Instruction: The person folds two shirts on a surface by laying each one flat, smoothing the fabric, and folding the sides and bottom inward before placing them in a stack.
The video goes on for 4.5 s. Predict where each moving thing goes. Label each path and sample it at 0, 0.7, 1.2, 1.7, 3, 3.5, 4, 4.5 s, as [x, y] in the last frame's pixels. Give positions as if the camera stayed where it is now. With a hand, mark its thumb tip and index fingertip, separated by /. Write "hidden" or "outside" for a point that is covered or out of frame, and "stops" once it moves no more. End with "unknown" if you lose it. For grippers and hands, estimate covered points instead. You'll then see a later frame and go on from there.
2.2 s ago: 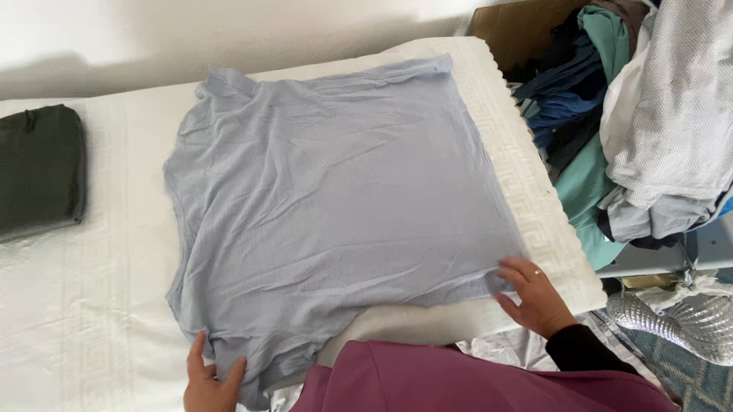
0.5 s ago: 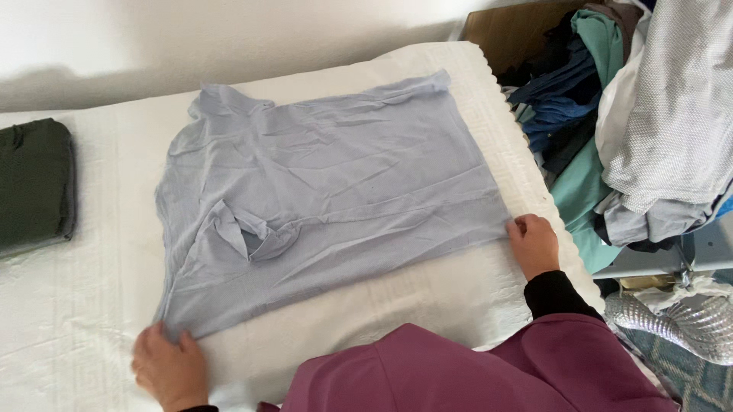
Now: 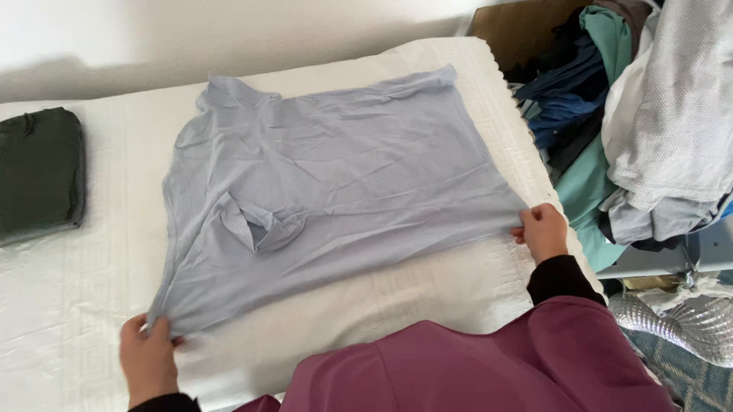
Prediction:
light blue T-shirt: [330, 189] [331, 191] [333, 191] [343, 206] stops
left hand: [160, 321]/[153, 317] [182, 327]/[170, 321] [173, 319]/[176, 330] [175, 332]/[172, 358] [247, 281]/[237, 255] [241, 264]/[211, 235] [215, 225]/[218, 233] [209, 224]/[215, 230]
right hand: [524, 212]/[526, 218] [517, 218]/[522, 223] [518, 214]/[525, 219] [542, 234]/[548, 241] [351, 278]/[339, 279] [317, 253]/[310, 248] [288, 248]/[291, 243] [269, 279]/[263, 270]

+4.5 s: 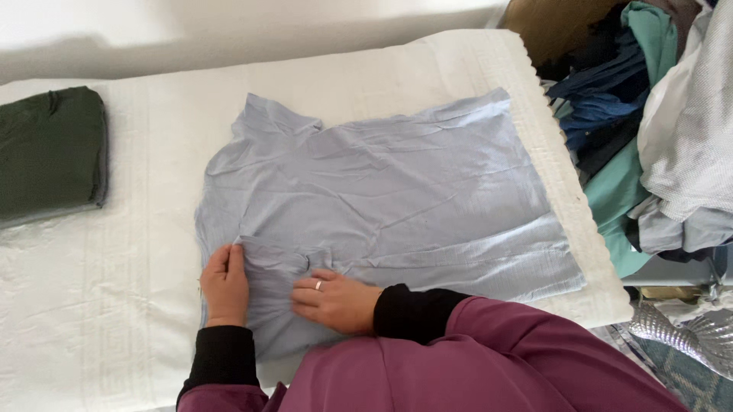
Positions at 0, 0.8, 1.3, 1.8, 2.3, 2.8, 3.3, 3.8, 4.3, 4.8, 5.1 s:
left hand: [234, 248]/[239, 253] [306, 323]/[309, 308] [267, 329]/[239, 300] [269, 247]/[245, 224] [220, 213]/[194, 208] [220, 211]/[205, 210] [219, 220]/[201, 215] [206, 220]/[195, 225] [213, 218]/[186, 212] [235, 199]/[229, 192] [233, 180]/[221, 171]
right hand: [306, 311]/[298, 301] [323, 293]/[301, 273] [327, 339]/[304, 317] [410, 211]/[407, 186] [519, 149]/[518, 148] [518, 156]/[507, 154] [506, 168]/[508, 171] [528, 149]/[534, 162] [534, 153]/[540, 156] [519, 122]/[525, 124] [498, 106]/[510, 111]

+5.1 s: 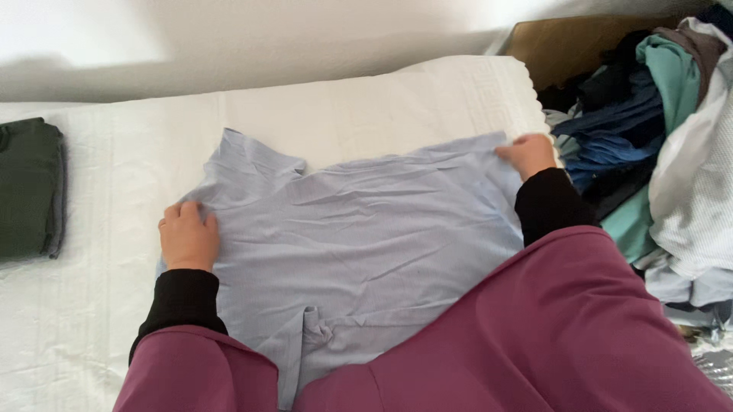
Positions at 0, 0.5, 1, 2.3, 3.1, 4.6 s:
light blue T-shirt: [357, 270] [356, 268] [365, 266] [369, 313] stops
left hand: [210, 217]/[198, 208] [184, 211]/[172, 209] [216, 180]/[201, 171] [196, 352]/[208, 327] [227, 313]/[212, 291] [295, 329]/[293, 324]
right hand: [497, 146]/[509, 151] [508, 124]/[517, 128] [503, 142]/[499, 127] [554, 243]/[539, 238] [446, 266]/[451, 233] [541, 284]/[537, 281]

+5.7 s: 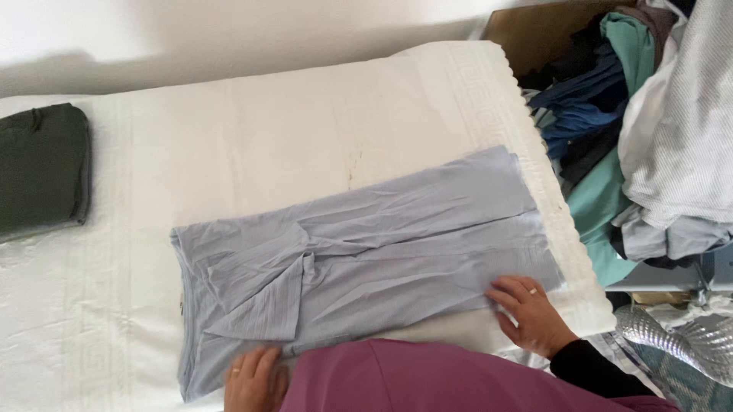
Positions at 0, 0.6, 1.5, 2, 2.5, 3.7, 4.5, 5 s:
light blue T-shirt: [362, 269] [358, 272] [361, 268] [361, 268] [367, 257] [348, 270] [321, 275] [314, 277]
left hand: [280, 368]/[278, 347] [268, 369]/[279, 345] [393, 305]/[393, 277] [440, 288]/[439, 248] [450, 216]/[451, 216] [378, 209]/[375, 207] [307, 238]/[316, 232] [197, 297]/[173, 284]
right hand: [498, 309]/[488, 290] [518, 296]/[497, 284] [497, 243]/[510, 216] [439, 198]/[438, 172] [537, 234]/[549, 219] [397, 306]/[392, 273] [366, 327]/[358, 308] [348, 342]/[334, 328]

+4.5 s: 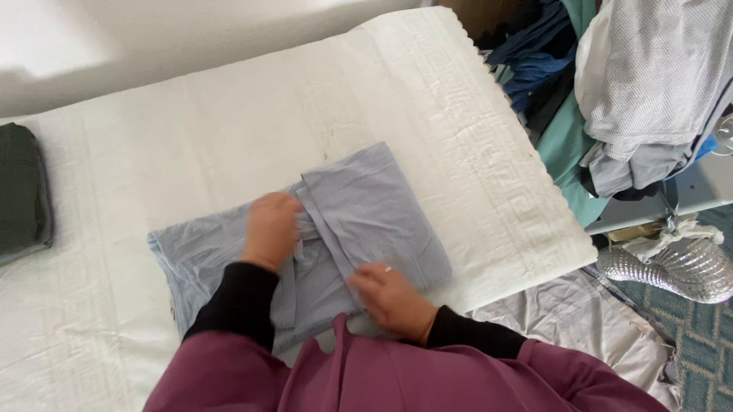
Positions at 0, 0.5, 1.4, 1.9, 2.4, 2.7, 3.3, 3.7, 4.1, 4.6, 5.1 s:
light blue T-shirt: [307, 254] [301, 261] [315, 256] [314, 253] [360, 248] [383, 240] [369, 235] [391, 213] [385, 211] [390, 212] [387, 222]
left hand: [288, 221]/[296, 213] [183, 301]/[154, 292] [194, 298]/[199, 300] [178, 242]/[176, 253] [302, 159]/[297, 152] [386, 154]/[368, 129] [324, 199]/[308, 190] [335, 245]/[316, 242] [330, 260]/[320, 262] [333, 271]/[329, 268] [328, 283]/[319, 282]
right hand: [360, 295]/[349, 279] [345, 314]/[329, 303] [231, 330]/[213, 300] [245, 351]/[213, 329] [389, 303]/[380, 282] [439, 283]/[442, 263] [435, 262]/[444, 250] [461, 160]/[466, 153] [451, 231]/[458, 241] [472, 225]/[475, 230] [464, 220]/[465, 217]

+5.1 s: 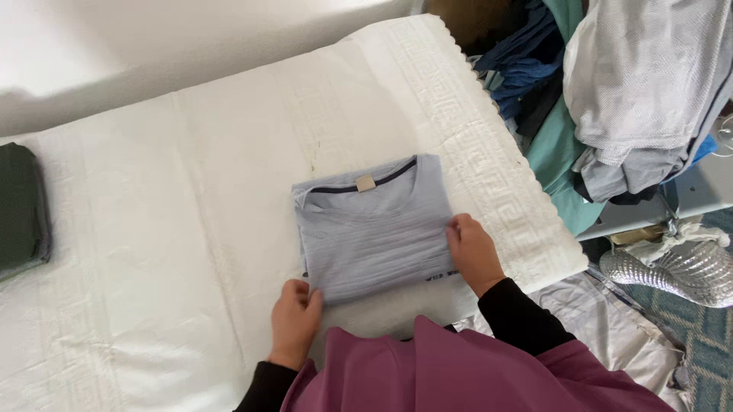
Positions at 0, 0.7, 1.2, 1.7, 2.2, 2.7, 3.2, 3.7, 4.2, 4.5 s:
left hand: [316, 292]/[308, 292] [299, 199]/[296, 201] [307, 191]/[297, 196] [311, 179]/[294, 177] [383, 240]/[368, 205] [337, 251]/[324, 222] [311, 260]/[312, 261] [316, 259]/[311, 272] [366, 251]/[354, 219] [321, 253]/[302, 235]
right hand: [450, 228]/[451, 226] [430, 157]/[431, 161] [430, 156]/[429, 151] [426, 160]/[435, 142] [382, 228]/[382, 199] [434, 212]/[437, 186] [446, 223]/[450, 234] [450, 225]/[455, 219] [390, 237]/[390, 203] [418, 220]/[420, 193]

